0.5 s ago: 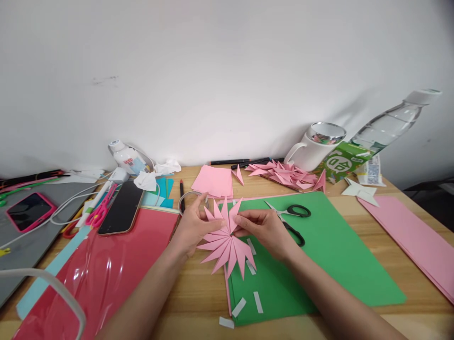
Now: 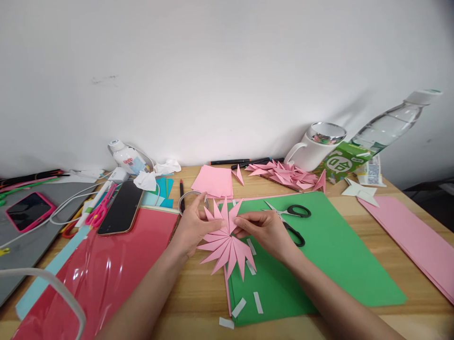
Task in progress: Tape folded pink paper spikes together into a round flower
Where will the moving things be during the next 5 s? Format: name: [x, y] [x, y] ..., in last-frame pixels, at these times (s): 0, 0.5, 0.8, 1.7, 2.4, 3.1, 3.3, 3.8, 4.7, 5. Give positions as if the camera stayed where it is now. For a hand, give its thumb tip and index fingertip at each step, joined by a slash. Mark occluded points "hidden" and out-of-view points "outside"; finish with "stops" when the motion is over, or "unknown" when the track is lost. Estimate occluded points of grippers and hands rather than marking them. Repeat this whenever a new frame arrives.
pink paper spike flower: [227, 239] [227, 240] [226, 241] [229, 239] [228, 237] [227, 226] [227, 228] [230, 230] [240, 234] [240, 232]
left hand: [229, 221]/[204, 194] [229, 223]/[205, 193] [230, 223]/[205, 193] [228, 222]/[206, 194] [232, 222]/[210, 194] [233, 223]/[206, 183] [233, 223]/[208, 184] [234, 235]/[214, 187] [221, 264]/[256, 244] [217, 268]/[257, 248]
right hand: [232, 222]/[232, 226] [232, 223]/[234, 230] [230, 227]/[234, 231] [231, 228]/[234, 228] [228, 229]/[240, 228] [234, 230]/[238, 224] [234, 230]/[241, 228] [243, 230]/[239, 227] [259, 238]/[244, 242] [257, 238]/[246, 246]

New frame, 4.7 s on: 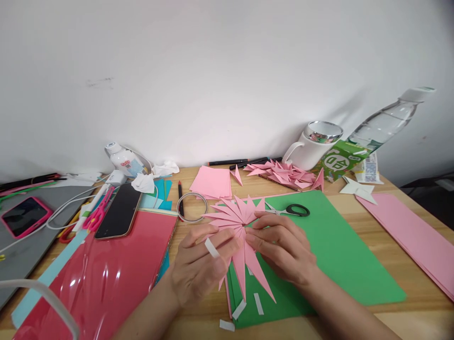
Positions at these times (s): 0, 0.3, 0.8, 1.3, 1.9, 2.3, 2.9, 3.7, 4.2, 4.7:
pink paper spike flower: [238, 236] [239, 234] [236, 234] [230, 233] [226, 283] [237, 281] [241, 278] [224, 250] [222, 263] [222, 268]
small white tape strip: [211, 247] [212, 248] [207, 224] [220, 215] [232, 206] [232, 205] [235, 206] [245, 202] [235, 243] [232, 251]
left hand: [219, 267]/[255, 246] [216, 272]/[256, 250] [231, 244]/[221, 230] [230, 236]/[202, 192] [222, 257]/[233, 198] [230, 254]/[232, 201] [237, 255]/[232, 201] [227, 233]/[223, 217] [229, 245]/[222, 226] [229, 248]/[222, 222]
right hand: [258, 240]/[243, 243] [256, 239]/[245, 248] [251, 229]/[243, 238] [238, 235]/[238, 230] [242, 214]/[242, 211] [238, 215]/[237, 213] [239, 212]/[238, 216] [251, 201]/[251, 210] [235, 237]/[245, 244] [232, 246]/[245, 251]

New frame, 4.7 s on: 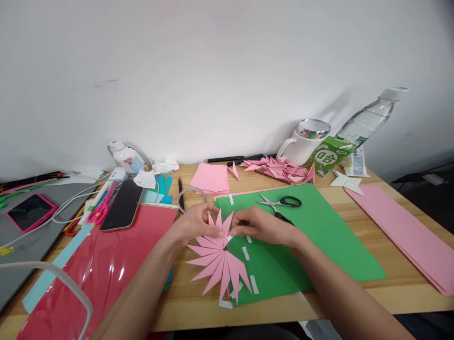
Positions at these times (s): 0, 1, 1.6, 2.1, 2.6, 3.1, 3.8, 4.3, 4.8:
pink paper spike flower: [220, 253] [220, 254] [221, 252] [219, 245] [221, 246] [224, 243] [228, 237] stops
small white tape strip: [229, 237] [230, 240] [228, 238] [227, 226] [229, 225] [230, 226] [230, 221] [230, 223] hidden
left hand: [226, 234]/[220, 213] [225, 238]/[220, 215] [226, 236]/[220, 214] [225, 229]/[219, 218] [226, 230]/[220, 219] [229, 229]/[219, 222] [229, 223]/[219, 216] [230, 223]/[220, 215] [232, 226]/[221, 218]
right hand: [228, 232]/[241, 237] [230, 234]/[240, 237] [228, 237]/[238, 235] [224, 236]/[232, 226] [228, 217]/[228, 214] [228, 218]/[235, 227] [227, 225]/[234, 225] [227, 220]/[231, 219] [231, 224]/[234, 224]

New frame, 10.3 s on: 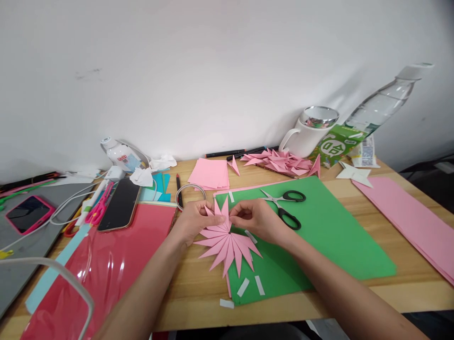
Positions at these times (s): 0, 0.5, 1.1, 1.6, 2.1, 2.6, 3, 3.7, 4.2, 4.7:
pink paper spike flower: [226, 236] [227, 239] [226, 243] [227, 238] [228, 227] [228, 240] [225, 238] [231, 238] [231, 233] [231, 233]
folded pink paper spike: [233, 163] [233, 163] [233, 163] [233, 163] [233, 163] [233, 163] [232, 162] [235, 199] [239, 198] [233, 204]
left hand: [230, 224]/[217, 216] [232, 224]/[218, 218] [232, 227]/[221, 220] [230, 223]/[221, 218] [220, 209]/[214, 209] [227, 222]/[219, 221] [223, 220]/[214, 220] [227, 223]/[226, 216] [229, 217]/[219, 219] [230, 216]/[221, 218]
right hand: [230, 221]/[232, 225] [233, 224]/[234, 229] [234, 221]/[238, 226] [228, 216]/[236, 221] [249, 184]/[248, 187] [245, 183]/[241, 182] [237, 169]/[236, 169] [234, 200]/[238, 199] [237, 203]/[238, 202] [232, 211]/[235, 207]

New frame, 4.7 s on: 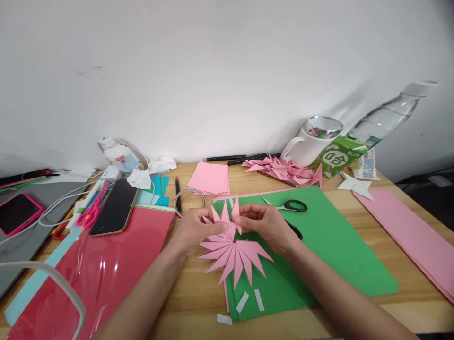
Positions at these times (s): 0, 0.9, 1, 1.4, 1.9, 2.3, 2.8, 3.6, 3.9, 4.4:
right hand: [234, 220]/[236, 216] [229, 225]/[234, 221] [229, 225]/[236, 223] [228, 227]/[233, 205] [231, 224]/[232, 208] [230, 229]/[231, 213] [229, 227]/[231, 213] [227, 228]/[237, 227] [228, 226]/[235, 233] [227, 227]/[237, 236]

